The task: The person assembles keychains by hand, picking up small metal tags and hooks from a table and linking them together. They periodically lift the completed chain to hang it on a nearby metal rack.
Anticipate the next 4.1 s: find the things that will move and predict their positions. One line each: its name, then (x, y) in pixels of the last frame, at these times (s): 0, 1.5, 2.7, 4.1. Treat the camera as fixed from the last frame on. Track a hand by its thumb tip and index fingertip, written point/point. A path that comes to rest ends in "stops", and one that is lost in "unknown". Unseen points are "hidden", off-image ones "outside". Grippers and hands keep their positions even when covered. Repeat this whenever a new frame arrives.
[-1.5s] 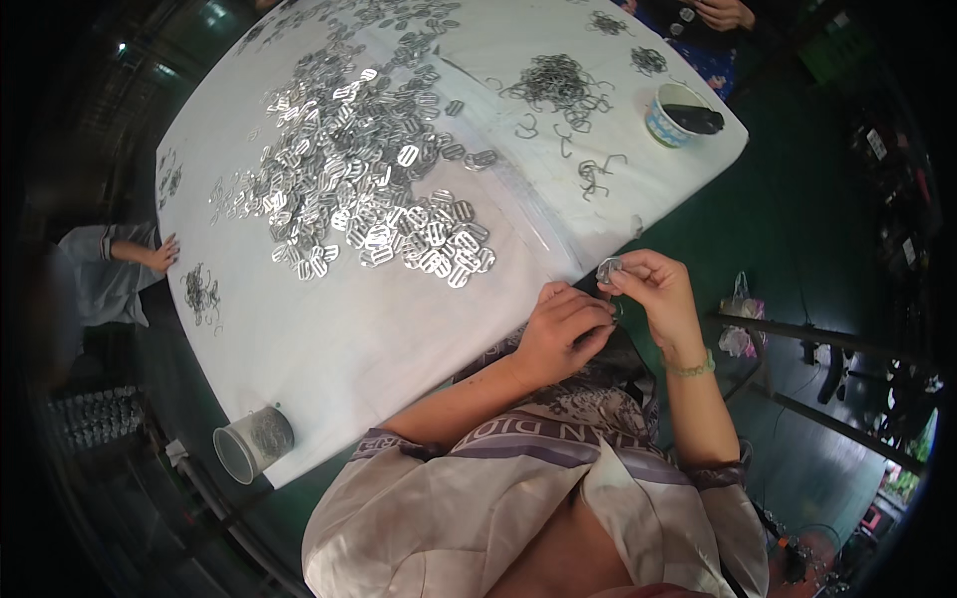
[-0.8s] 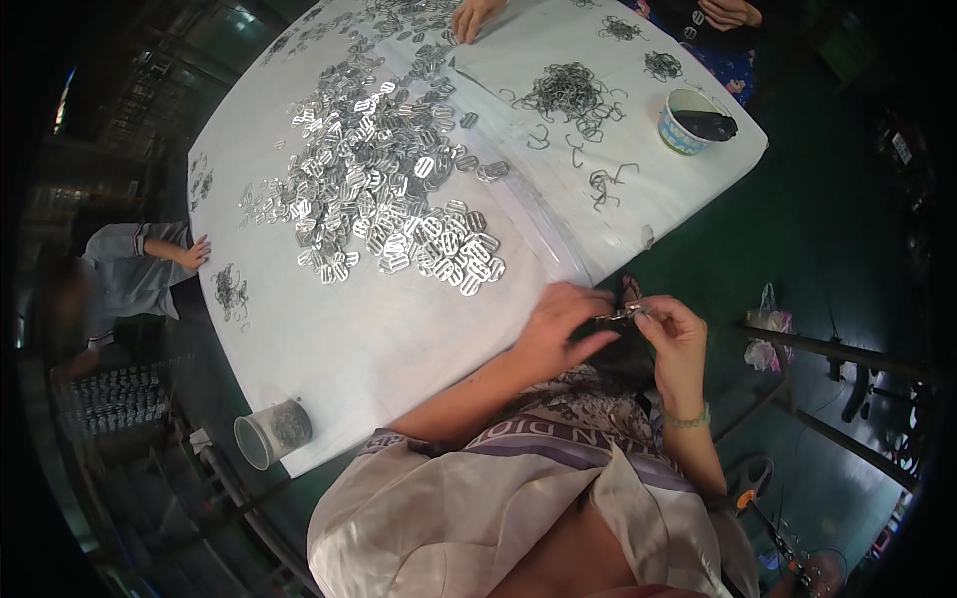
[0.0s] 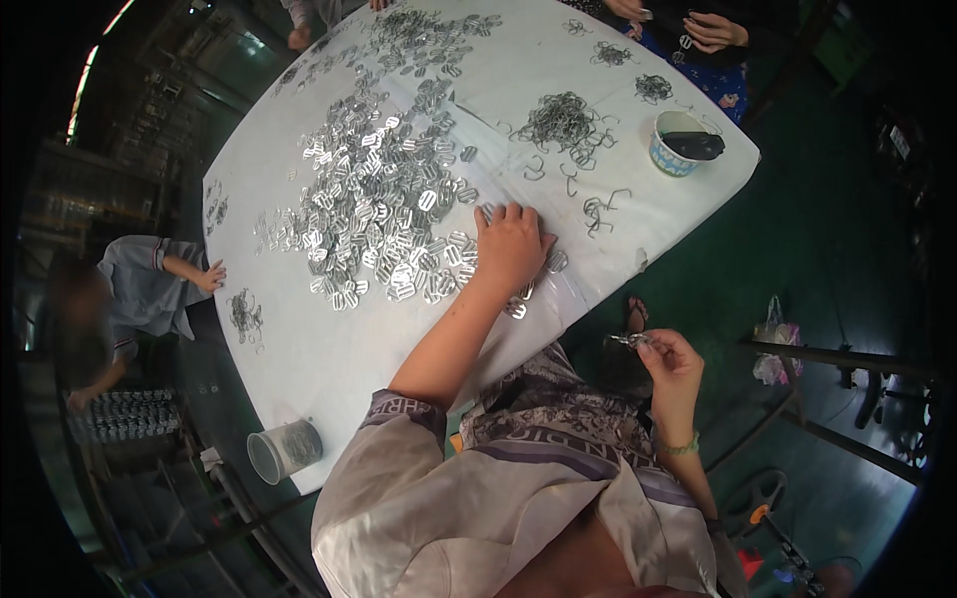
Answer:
chain of linked metal tags and hooks: (628, 339) (634, 347) (628, 348) (606, 327)
left hand: (547, 230)/(523, 205) (547, 169)/(550, 170) (614, 358)/(615, 355) (557, 288)/(558, 270)
right hand: (639, 345)/(643, 334) (639, 352)/(642, 344) (642, 328)/(641, 317) (636, 323)/(638, 315)

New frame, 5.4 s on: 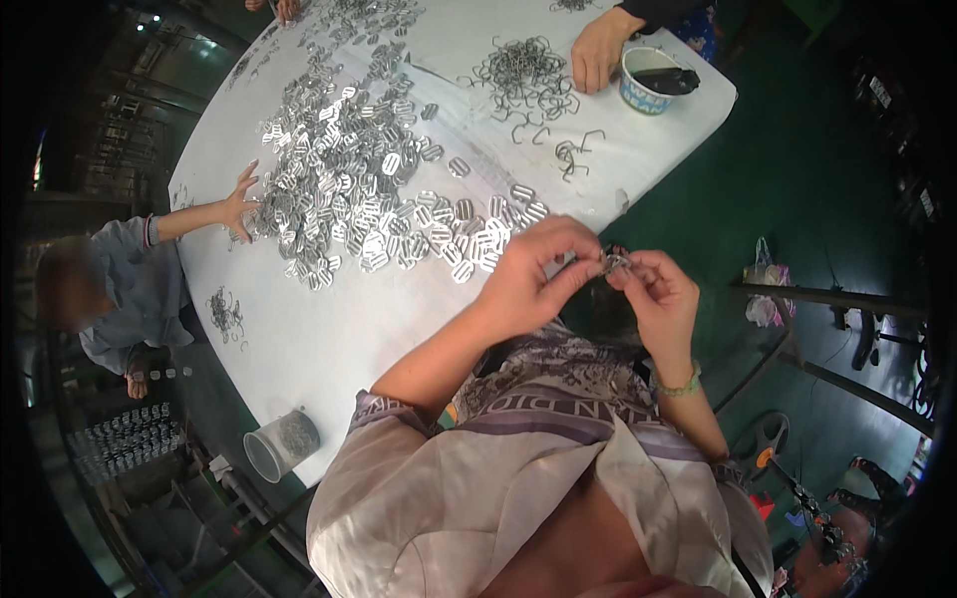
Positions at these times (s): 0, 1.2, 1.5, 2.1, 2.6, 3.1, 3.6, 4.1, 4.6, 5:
chain of linked metal tags and hooks: (615, 265) (598, 275) (601, 268) (609, 268) (607, 288) (615, 272) (601, 276) (607, 278) (608, 300) (602, 288)
slotted oval metal tag: (535, 212) (575, 216) (594, 253) hidden hidden hidden hidden hidden hidden hidden
slotted oval metal tag: (523, 193) (523, 193) (523, 193) (523, 193) (523, 193) (523, 193) (523, 193) (523, 193) (530, 199) (570, 215)
left hand: (592, 268)/(595, 259) (580, 287)/(583, 276) (586, 279)/(583, 267) (445, 129)/(438, 113) (509, 125)/(512, 122) (536, 147)/(534, 144) (602, 275)/(598, 267) (595, 285)/(590, 278) (597, 312)/(595, 308) (591, 302)/(590, 294)
right hand: (619, 275)/(622, 265) (591, 222)/(588, 217) (612, 256)/(612, 250) (632, 270)/(635, 263) (633, 282)/(636, 275) (636, 279)/(640, 274) (627, 278)/(629, 271) (615, 289)/(614, 282) (539, 208)/(540, 190) (574, 225)/(579, 219)

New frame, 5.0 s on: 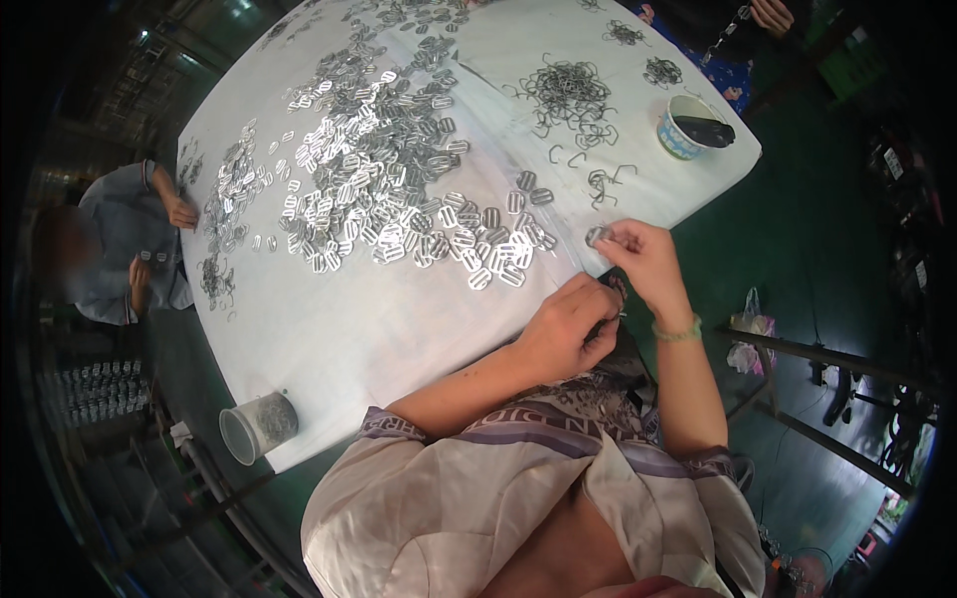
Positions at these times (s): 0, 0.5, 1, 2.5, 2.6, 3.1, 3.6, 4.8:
slotted oval metal tag: (597, 236) (639, 295) hidden hidden hidden hidden hidden hidden
left hand: (606, 323)/(609, 315) (613, 321)/(615, 309) (535, 201)/(533, 179) (494, 189)/(487, 183) (499, 175)/(496, 167) (512, 97)/(510, 98) (512, 116)/(511, 114) (607, 325)/(610, 319)
right hand: (596, 246)/(601, 241) (641, 303)/(646, 296) (653, 310)/(659, 305) (649, 311)/(655, 308) (647, 311)/(654, 307) (654, 314)/(659, 312) (649, 310)/(655, 309) (589, 255)/(593, 240)

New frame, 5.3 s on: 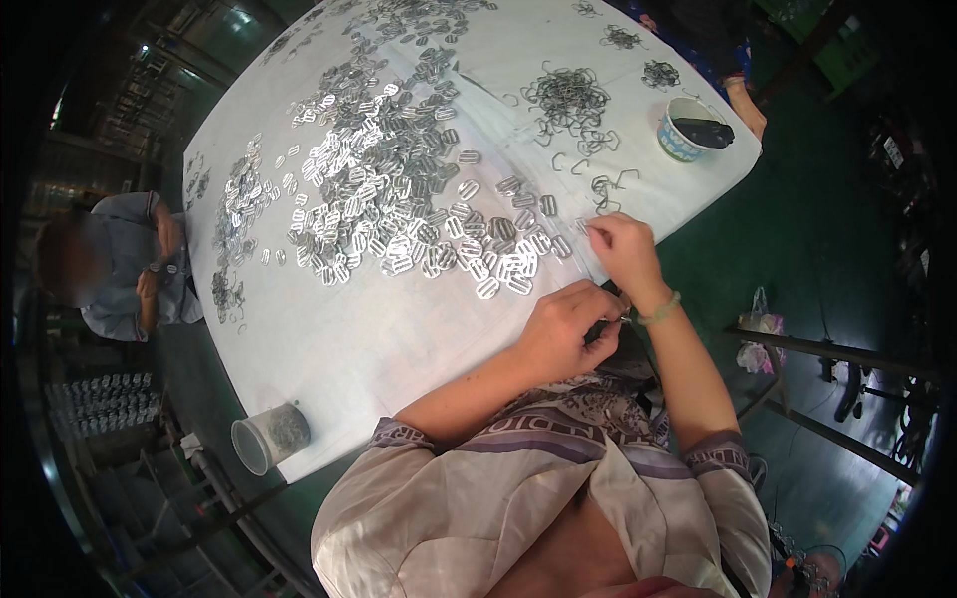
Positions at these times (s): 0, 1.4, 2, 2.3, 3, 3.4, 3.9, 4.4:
chain of linked metal tags and hooks: (624, 317) hidden (635, 289) (640, 294) (630, 338) (619, 297) (630, 292) (645, 304)
slotted oval metal tag: (561, 247) (561, 247) hidden hidden (560, 242) (620, 259) (639, 288) hidden
left hand: (608, 325)/(611, 316) (508, 109)/(509, 111) (616, 255)/(614, 249) (632, 281)/(633, 276) (615, 346)/(620, 335) (601, 308)/(604, 298) (602, 297)/(609, 288) (577, 120)/(577, 116)

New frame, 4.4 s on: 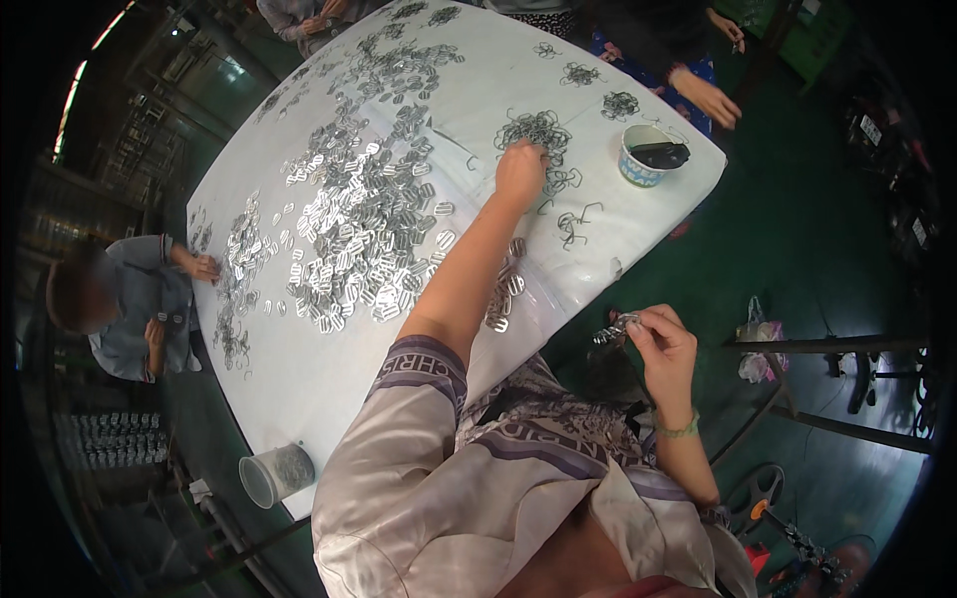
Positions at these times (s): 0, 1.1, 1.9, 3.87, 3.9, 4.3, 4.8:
chain of linked metal tags and hooks: (615, 329) (628, 315) (593, 350) (618, 320) (616, 319) (613, 330) (621, 320)
left hand: (545, 162)/(545, 158) (609, 313)/(606, 304) (588, 353)/(588, 344) (485, 172)/(488, 164) (488, 167)/(491, 157) (523, 181)/(532, 164) (523, 134)/(533, 130)
right hand: (628, 326)/(628, 317) (631, 316)/(633, 307) (530, 257)/(532, 237) (649, 320)/(650, 305) (647, 320)/(649, 306) (643, 323)/(645, 311) (648, 326)/(648, 315)

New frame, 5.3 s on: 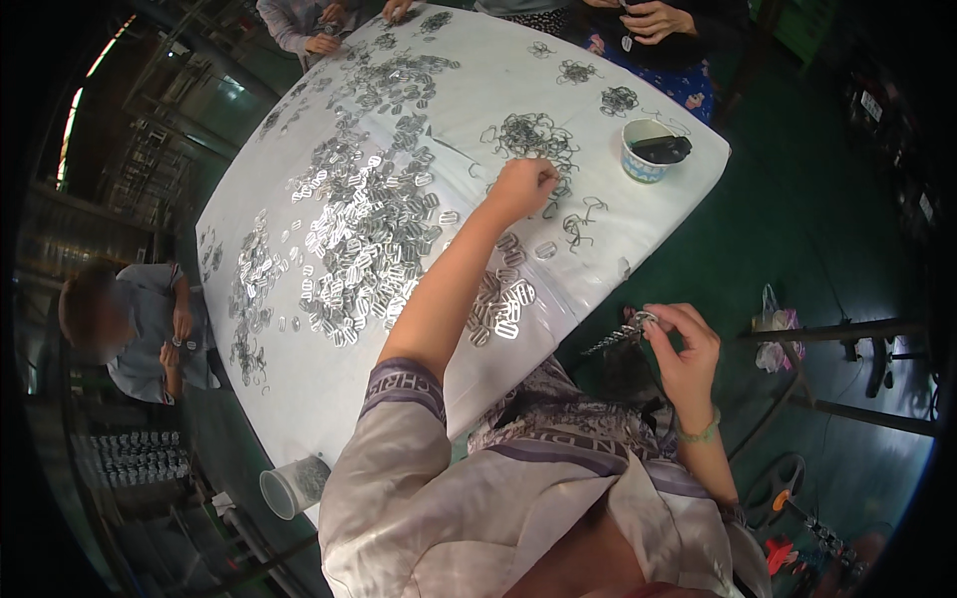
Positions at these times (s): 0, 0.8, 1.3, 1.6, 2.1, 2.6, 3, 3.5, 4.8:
chain of linked metal tags and hooks: (622, 332) (608, 326) (605, 349) (594, 336) (608, 319) (609, 323) (618, 311) (611, 315) (601, 352)
slotted oval metal tag: (546, 250) (546, 250) (546, 249) (568, 259) (609, 303) hidden hidden hidden hidden
left hand: (551, 181)/(550, 182) (608, 333)/(609, 322) (597, 358)/(597, 347) (592, 343)/(591, 332) (594, 334)/(595, 320) (540, 210)/(539, 214) (550, 184)/(549, 187) (571, 214)/(573, 213) (591, 362)/(591, 349)
right hand: (649, 324)/(650, 309) (633, 326)/(641, 300) (552, 255)/(547, 239) (571, 258)/(575, 257) (615, 306)/(621, 303) (635, 307)/(643, 308) (635, 307)/(645, 309) (634, 305)/(642, 306) (525, 266)/(517, 251)

